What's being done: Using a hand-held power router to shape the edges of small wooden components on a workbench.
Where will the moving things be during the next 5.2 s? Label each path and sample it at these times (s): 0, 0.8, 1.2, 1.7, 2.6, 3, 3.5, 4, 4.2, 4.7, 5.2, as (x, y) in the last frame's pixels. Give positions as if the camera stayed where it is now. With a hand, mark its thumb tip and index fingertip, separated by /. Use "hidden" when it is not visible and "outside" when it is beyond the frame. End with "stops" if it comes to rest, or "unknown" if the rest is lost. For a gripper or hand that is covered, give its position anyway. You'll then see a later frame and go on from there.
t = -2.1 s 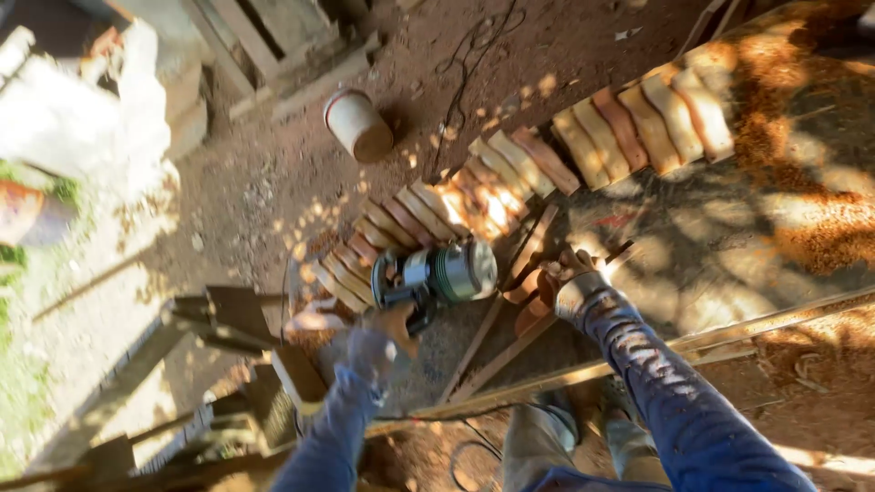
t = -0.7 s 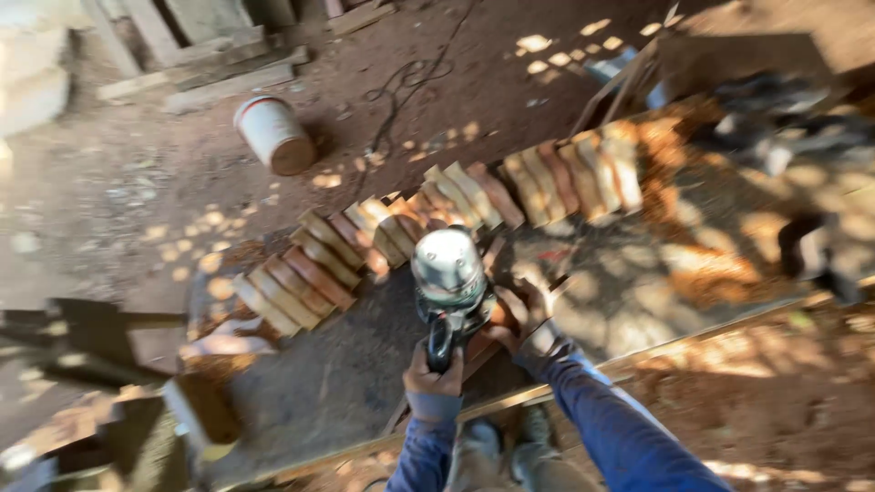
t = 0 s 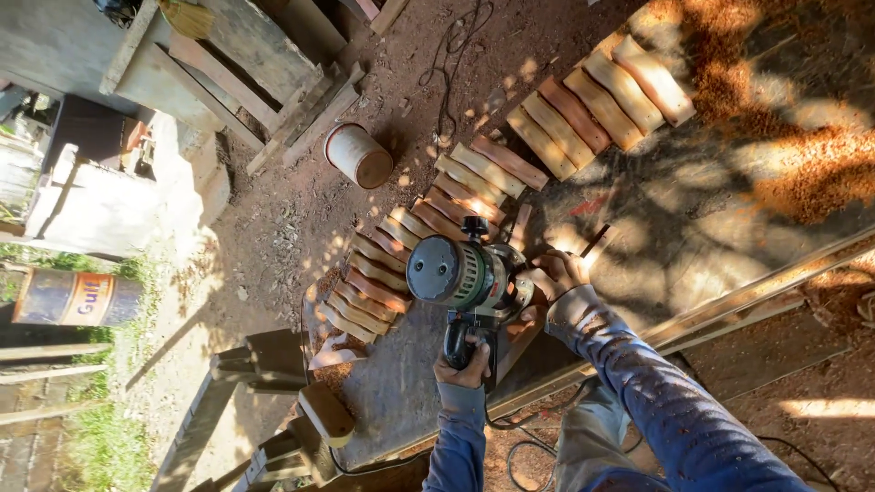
green and silver power router: (468, 280) (459, 287) (457, 287) (455, 292) (466, 280) (472, 268) (473, 265) (484, 259) (488, 254) (494, 248) (505, 240)
curved reddish wooden workpiece: (530, 298) (530, 303) (525, 300) (528, 301) (540, 293) (545, 283) (547, 283) (554, 282) (557, 275) (567, 270) (579, 265)
left hand: (485, 349)/(476, 339) (479, 356)/(471, 350) (476, 356)/(469, 350) (474, 361)/(468, 354) (482, 352)/(474, 345) (483, 342)/(478, 336) (484, 342)/(476, 333) (498, 332)/(495, 327) (499, 330)/(494, 324) (504, 323)/(502, 317) (507, 318)/(504, 311)
right hand: (519, 321)/(520, 276) (512, 314)/(521, 285) (515, 307)/(518, 282) (516, 310)/(518, 286) (544, 261)/(533, 262) (546, 278)/(543, 263) (551, 261)/(547, 250) (545, 272)/(551, 250) (548, 269)/(553, 254) (552, 263)/(560, 253) (554, 269)/(566, 255)

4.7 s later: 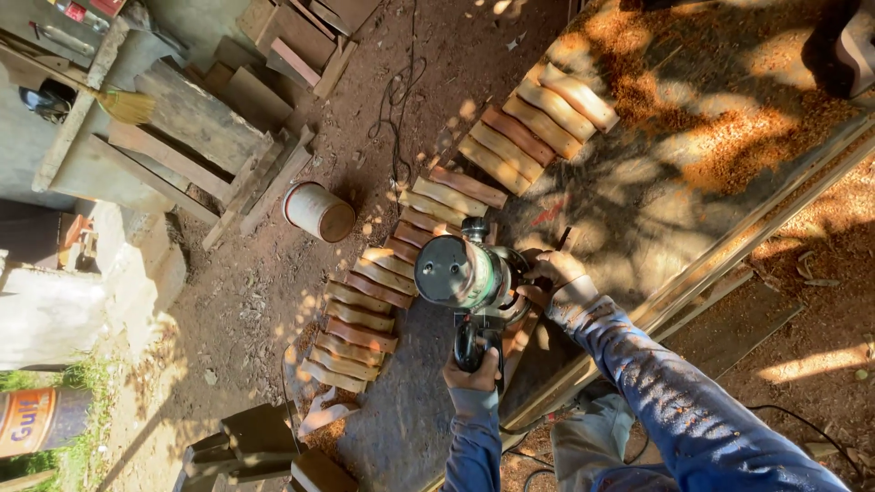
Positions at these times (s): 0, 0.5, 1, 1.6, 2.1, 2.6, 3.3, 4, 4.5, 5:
green and silver power router: (468, 279) (476, 270) (477, 269) (487, 257) (490, 254) (493, 254) (479, 261) (471, 271) (460, 278) (451, 285)
left hand: (490, 349)/(486, 344) (492, 344)/(487, 338) (491, 346)/(485, 337) (501, 334)/(494, 327) (502, 332)/(496, 324) (503, 335)/(497, 326) (493, 335)/(487, 330) (486, 344)/(479, 338) (478, 350)/(471, 343) (473, 355)/(466, 347)
right hand: (523, 283)/(528, 273) (524, 288)/(533, 274) (544, 286)/(547, 284) (548, 271)/(550, 263) (544, 267)/(550, 259) (551, 270)/(558, 263) (536, 272)/(542, 265) (532, 288)/(534, 263) (533, 289)/(536, 276) (520, 305)/(514, 271)

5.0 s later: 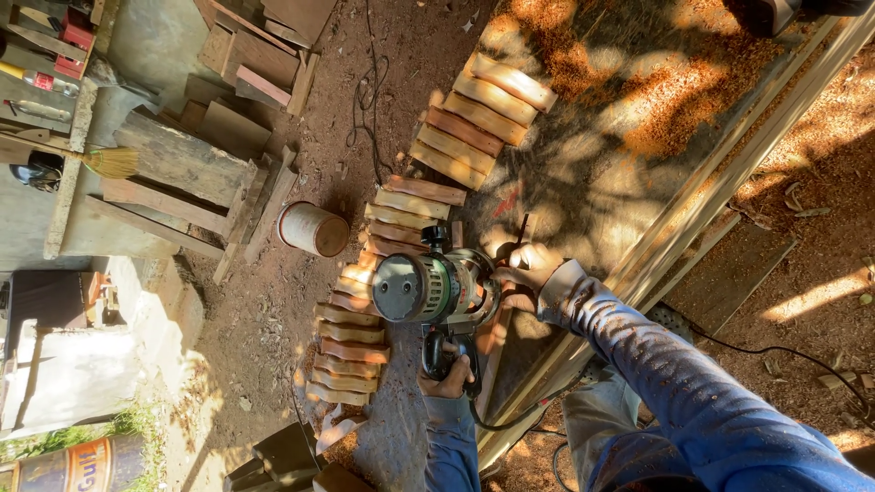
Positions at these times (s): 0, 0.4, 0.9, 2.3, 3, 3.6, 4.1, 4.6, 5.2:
green and silver power router: (433, 290) (433, 298) (433, 303) (429, 316) (432, 317) (417, 324) (407, 389) (418, 390) (432, 391)
curved reddish wooden workpiece: (503, 290) (503, 290) (499, 295) (495, 298) (496, 295) (486, 310) (494, 308) (495, 312) (484, 326)
left hand: (463, 356)/(455, 350) (465, 363)/(456, 356) (467, 367)/(457, 361) (463, 382)/(453, 375) (464, 386)/(454, 376) (439, 399)/(424, 387) (421, 464)/(405, 448) (423, 464)/(411, 446) (439, 465)/(425, 449)
right hand: (499, 302)/(489, 269) (498, 305)/(485, 276) (496, 292)/(490, 277) (490, 312)/(484, 295) (493, 314)/(488, 298) (498, 309)/(493, 281) (516, 301)/(506, 273) (501, 308)/(497, 283) (469, 333)/(458, 327)

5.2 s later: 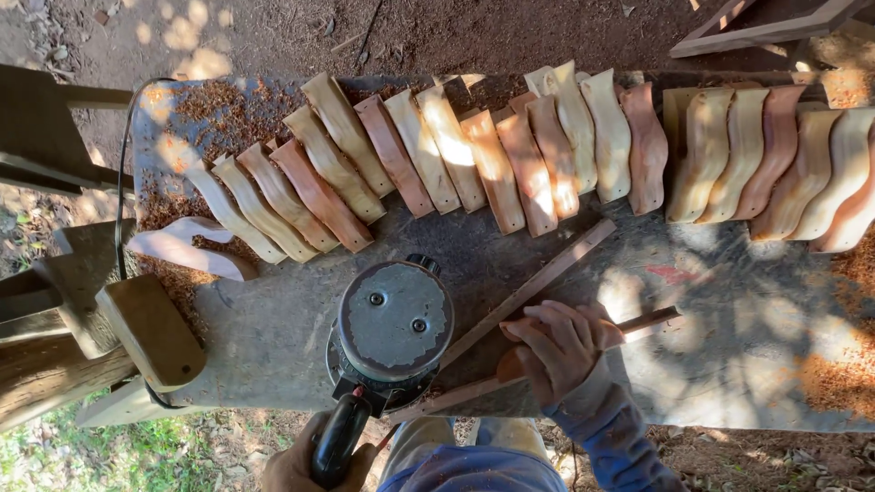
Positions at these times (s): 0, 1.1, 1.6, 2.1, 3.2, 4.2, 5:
green and silver power router: (390, 339) (497, 323) (546, 296) (487, 262) (451, 276) (449, 282) (433, 282)
curved reddish wooden workpiece: (536, 350) hidden (626, 410) (656, 382) (594, 350) (581, 347) (610, 347)
left hand: (371, 458)/(352, 416) (473, 421)/(448, 379) (495, 380)/(477, 348) (465, 366)/(461, 354) (441, 377)/(439, 365) (442, 384)/(439, 372) (430, 385)/(423, 369)
right hand: (517, 349)/(506, 327) (497, 303)/(627, 310) (606, 395)/(664, 276) (622, 354)/(638, 335) (565, 349)/(582, 320) (568, 340)/(572, 317) (567, 370)/(605, 327)

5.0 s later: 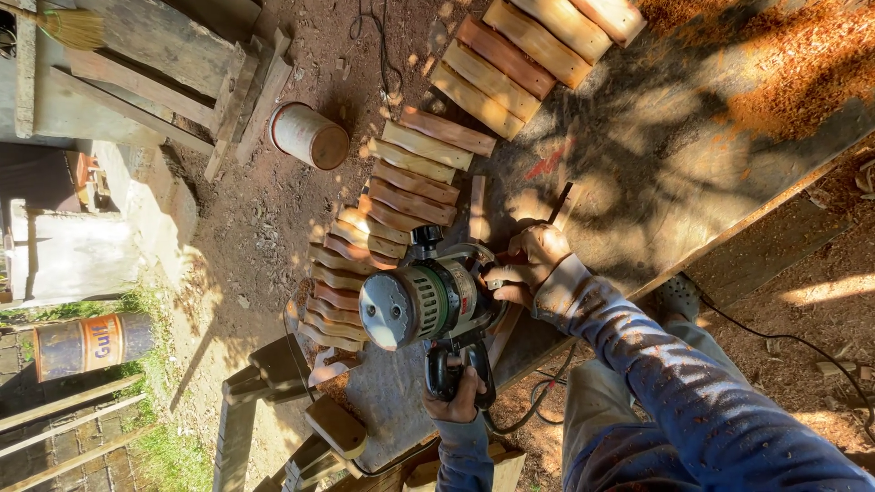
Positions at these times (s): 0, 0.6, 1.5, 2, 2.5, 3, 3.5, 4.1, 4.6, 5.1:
green and silver power router: (427, 303) (432, 299) (460, 280) (410, 361) (417, 343) (413, 332) (422, 325) (426, 326) stops
curved reddish wooden workpiece: (509, 269) (513, 281) (530, 293) (539, 294) (522, 298) (518, 323) (518, 295) (536, 283) (541, 248) (514, 281)
left hand: (469, 374)/(456, 364) (476, 371)/(463, 361) (474, 374)/(462, 360) (415, 445)/(400, 415) (427, 422)/(410, 401) (423, 411)/(409, 387) (436, 394)/(419, 376) (441, 397)/(428, 372) (446, 397)/(429, 372) (449, 402)/(430, 378)
right hand: (495, 302)/(510, 260) (494, 280)/(522, 270) (534, 285)/(530, 250) (556, 307)/(541, 259) (537, 306)/(536, 264) (546, 346)/(530, 309) (553, 327)/(553, 291) (574, 319)/(576, 274) (548, 284)/(552, 243) (536, 275)/(530, 248)

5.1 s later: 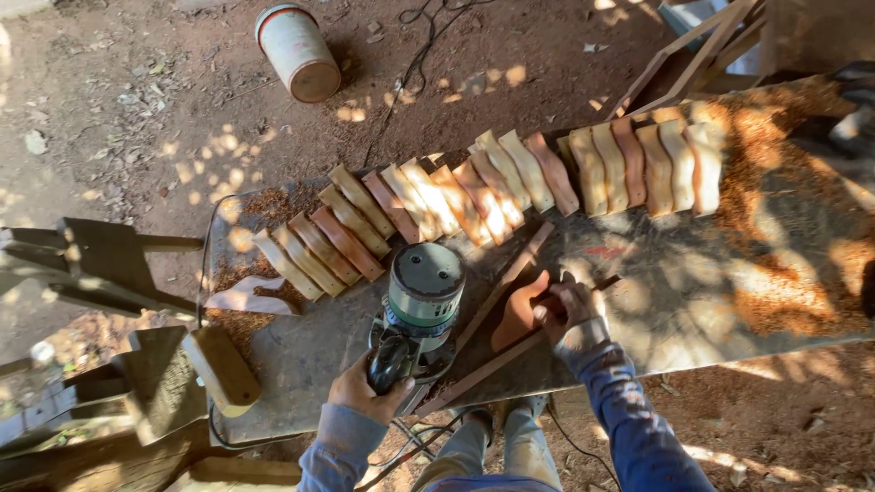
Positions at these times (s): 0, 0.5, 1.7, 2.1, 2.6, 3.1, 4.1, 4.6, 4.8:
green and silver power router: (420, 306) (421, 287) (442, 273) (462, 270) (466, 266) (458, 264) stops
curved reddish wooden workpiece: (524, 309) (501, 324) (502, 316) (515, 326) (524, 327) (533, 334) (529, 332) stops
left hand: (406, 388)/(389, 354) (449, 362)/(429, 349) (449, 357)/(432, 338) (467, 347)/(454, 333) (460, 347)/(452, 339) (444, 351)/(437, 342) (447, 351)/(440, 342) (445, 352)/(438, 342) (441, 355)/(434, 342)
right hand: (540, 314)/(548, 289) (517, 332)/(533, 294) (501, 312)/(498, 296) (519, 307)/(513, 297) (520, 319)/(517, 312) (517, 352)/(534, 316) (528, 322)/(529, 301) (533, 329)/(532, 307) (519, 336)/(525, 313)

